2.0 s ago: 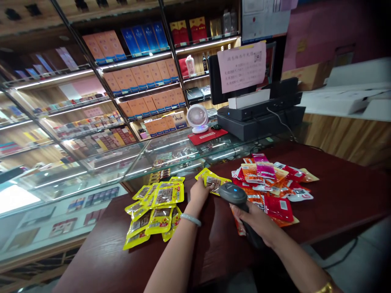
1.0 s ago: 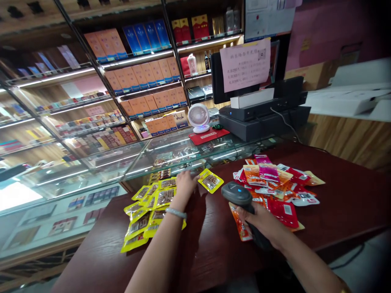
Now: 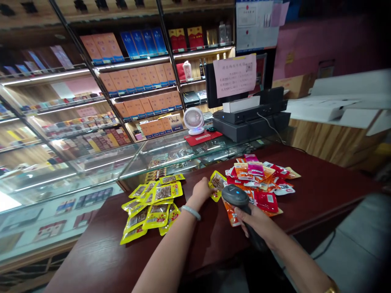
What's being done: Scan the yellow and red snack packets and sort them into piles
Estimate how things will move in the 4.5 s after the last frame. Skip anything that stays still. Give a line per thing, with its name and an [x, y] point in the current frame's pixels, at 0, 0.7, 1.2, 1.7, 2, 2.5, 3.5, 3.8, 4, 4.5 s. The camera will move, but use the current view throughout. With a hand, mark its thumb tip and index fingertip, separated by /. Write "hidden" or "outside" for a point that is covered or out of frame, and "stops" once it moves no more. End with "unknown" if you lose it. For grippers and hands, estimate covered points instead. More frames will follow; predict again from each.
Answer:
gray barcode scanner: [239, 203] [227, 213] [242, 226] [275, 234] [265, 232] [251, 236] [271, 238] [267, 238] [265, 242] [260, 244]
yellow snack packet: [217, 185] [189, 200] [155, 195] [157, 193] stops
orange snack packet: [232, 214] [232, 214] [232, 214] [232, 214] [236, 216] [219, 213] [201, 210] stops
red snack packet: hidden hidden hidden hidden hidden [245, 211] [245, 211] [237, 209] [234, 209] [215, 200]
left hand: [216, 191]/[208, 184] [187, 203]/[180, 200] [162, 201]/[150, 193] [242, 211]/[228, 208] [227, 218]/[219, 214] [214, 217]/[207, 216] [230, 220]/[221, 218] [229, 210]/[219, 210] [223, 208]/[219, 207] [209, 202]/[204, 201]
right hand: [233, 206]/[234, 211] [221, 222]/[226, 227] [237, 237]/[238, 240] [270, 246]/[271, 250] [260, 244]/[260, 247] [247, 251]/[248, 250] [267, 251]/[269, 256] [263, 252]/[267, 259] [263, 257]/[265, 260] [258, 261]/[261, 262]

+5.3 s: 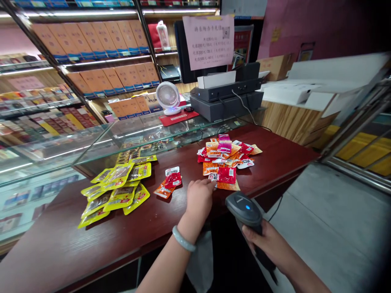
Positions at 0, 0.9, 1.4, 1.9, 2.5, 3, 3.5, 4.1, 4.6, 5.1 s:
gray barcode scanner: [247, 214] [228, 220] [241, 216] [231, 215] [219, 214] [222, 205] [228, 201] [217, 195] [223, 192] [227, 190]
orange snack packet: [228, 185] [168, 180] [152, 180] [152, 180] [152, 180] [152, 180] [152, 180] [152, 180] hidden hidden
red snack packet: [224, 175] [224, 175] [224, 175] [226, 174] [186, 190] [166, 172] [166, 172] [166, 172] hidden hidden
orange snack packet: [210, 168] [210, 168] [210, 168] [210, 168] [210, 168] [210, 168] [200, 175] [181, 178] [157, 176] [157, 176]
left hand: [213, 188]/[216, 184] [162, 196]/[163, 186] [221, 186]/[219, 173] [216, 182]/[222, 173] [177, 202]/[186, 191] [198, 173]/[192, 172] [196, 183]/[191, 178] [176, 188]/[172, 184] [197, 159]/[194, 162] [205, 152]/[200, 157]
right hand: [240, 225]/[244, 231] [223, 233]/[228, 236] [236, 227]/[237, 230] unknown

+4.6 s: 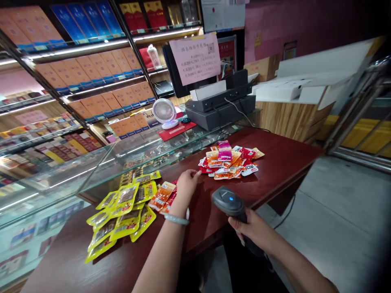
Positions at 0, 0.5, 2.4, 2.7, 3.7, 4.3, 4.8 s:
gray barcode scanner: [232, 206] [236, 203] [244, 150] [240, 145] [203, 156] [226, 150] [214, 157]
orange snack packet: [213, 159] [210, 158] [164, 188] [164, 188] [164, 188] [164, 188] hidden
magenta snack packet: hidden hidden [224, 153] [217, 155] [161, 177] [172, 165] [172, 165]
red snack packet: hidden hidden hidden hidden [206, 162] [206, 162] [188, 178]
left hand: [200, 172]/[197, 175] [208, 164]/[203, 169] [225, 159]/[218, 159] [219, 161]/[215, 164] [166, 195]/[159, 202] [201, 153]/[203, 163] [180, 167]/[182, 177]
right hand: [226, 218]/[230, 218] [230, 215]/[232, 215] [242, 152]/[243, 158] [238, 148]/[237, 153] [203, 159]/[201, 160] [227, 154]/[221, 154] [216, 159]/[215, 163]

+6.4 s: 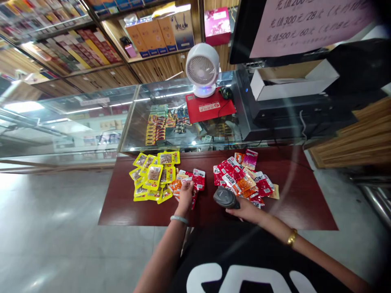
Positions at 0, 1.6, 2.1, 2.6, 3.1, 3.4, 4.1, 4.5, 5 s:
gray barcode scanner: [226, 199] [228, 197] [235, 194] [238, 189] [231, 191] [232, 188] [237, 179] [229, 189] [238, 198]
red snack packet: [198, 180] [192, 167] [192, 167] [192, 167] [192, 167] [192, 167] [192, 167] hidden hidden
red snack packet: hidden [201, 176] [183, 177] [183, 177] [183, 177] hidden hidden hidden hidden
red snack packet: hidden [225, 170] [225, 170] [219, 178] [200, 184] [196, 180] hidden hidden hidden
red snack packet: hidden hidden hidden [222, 160] [222, 160] [222, 160] [226, 161] [209, 170] [194, 167]
left hand: [193, 182]/[192, 186] [200, 182]/[197, 184] [221, 173]/[217, 167] [217, 183]/[213, 179] [201, 189]/[195, 187] [196, 176]/[192, 169] [223, 166]/[221, 164] [209, 173]/[205, 173] [214, 178]/[211, 177]
right hand: [225, 211]/[225, 205] [226, 208]/[226, 201] [233, 203]/[230, 194] [234, 196]/[232, 189] [228, 200]/[226, 194] [229, 197]/[227, 191] [234, 185]/[234, 184] [227, 197]/[225, 192] [235, 207]/[233, 197]

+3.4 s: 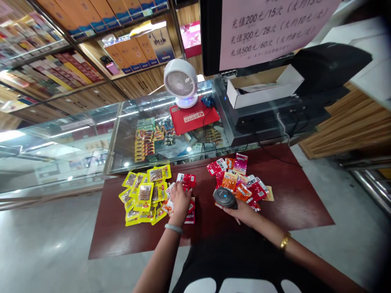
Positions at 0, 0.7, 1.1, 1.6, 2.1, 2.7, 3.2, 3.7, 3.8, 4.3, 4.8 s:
gray barcode scanner: [225, 199] [230, 187] [222, 200] [232, 208] [240, 202] [227, 201] [226, 207] [224, 212] [221, 213] [224, 216] [220, 219]
red snack packet: [213, 168] [218, 169] [202, 181] [186, 180] [186, 180] hidden hidden hidden hidden hidden hidden
orange snack packet: [229, 181] [229, 181] [229, 181] [229, 181] [222, 183] [213, 199] [180, 173] stops
red snack packet: hidden hidden hidden hidden hidden hidden hidden [212, 199] [211, 201] [213, 205] [207, 206]
left hand: [189, 189]/[184, 182] [216, 174]/[213, 173] [202, 185]/[198, 185] [208, 189]/[205, 188] [219, 194]/[216, 187] [206, 199]/[206, 200] [200, 202]/[199, 198] [205, 197]/[207, 199] [201, 197]/[204, 199] [208, 206]/[210, 203] [199, 207]/[202, 204]
right hand: [223, 209]/[221, 202] [228, 195]/[228, 193] [221, 210]/[219, 204] [230, 219]/[228, 208] [235, 211]/[234, 205] [224, 212]/[225, 209] [224, 220]/[224, 210] [223, 226]/[222, 214] [220, 228]/[218, 216] [223, 231]/[226, 223] [220, 235]/[219, 225]

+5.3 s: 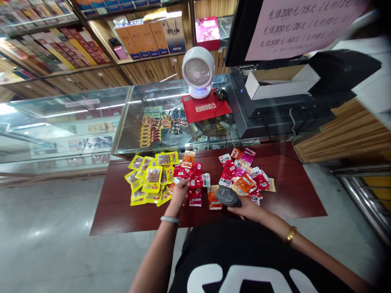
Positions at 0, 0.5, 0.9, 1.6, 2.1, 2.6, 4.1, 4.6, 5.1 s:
gray barcode scanner: [228, 197] [229, 198] [230, 199] [230, 195] [241, 190] [245, 187] [244, 190] [241, 193] [254, 200]
red snack packet: [199, 181] [179, 160] [179, 160] [179, 160] [179, 160] hidden hidden hidden hidden
orange snack packet: [214, 197] [214, 197] [214, 191] [196, 182] [181, 171] [181, 171] hidden hidden hidden
red snack packet: hidden hidden hidden hidden hidden hidden [222, 182] [196, 181] [193, 179]
left hand: [188, 184]/[190, 180] [210, 192]/[209, 185] [209, 191]/[208, 187] [185, 184]/[184, 177] [225, 165]/[215, 163] [226, 164]/[220, 163] [223, 188]/[216, 181] [201, 182]/[192, 178] [238, 186]/[232, 183]
right hand: [227, 210]/[225, 204] [228, 210]/[228, 204] [230, 211]/[228, 205] [230, 207]/[227, 199] [240, 200]/[237, 192] [242, 196]/[240, 189] [243, 199]/[239, 194] [239, 203]/[236, 194] [252, 209]/[249, 203]

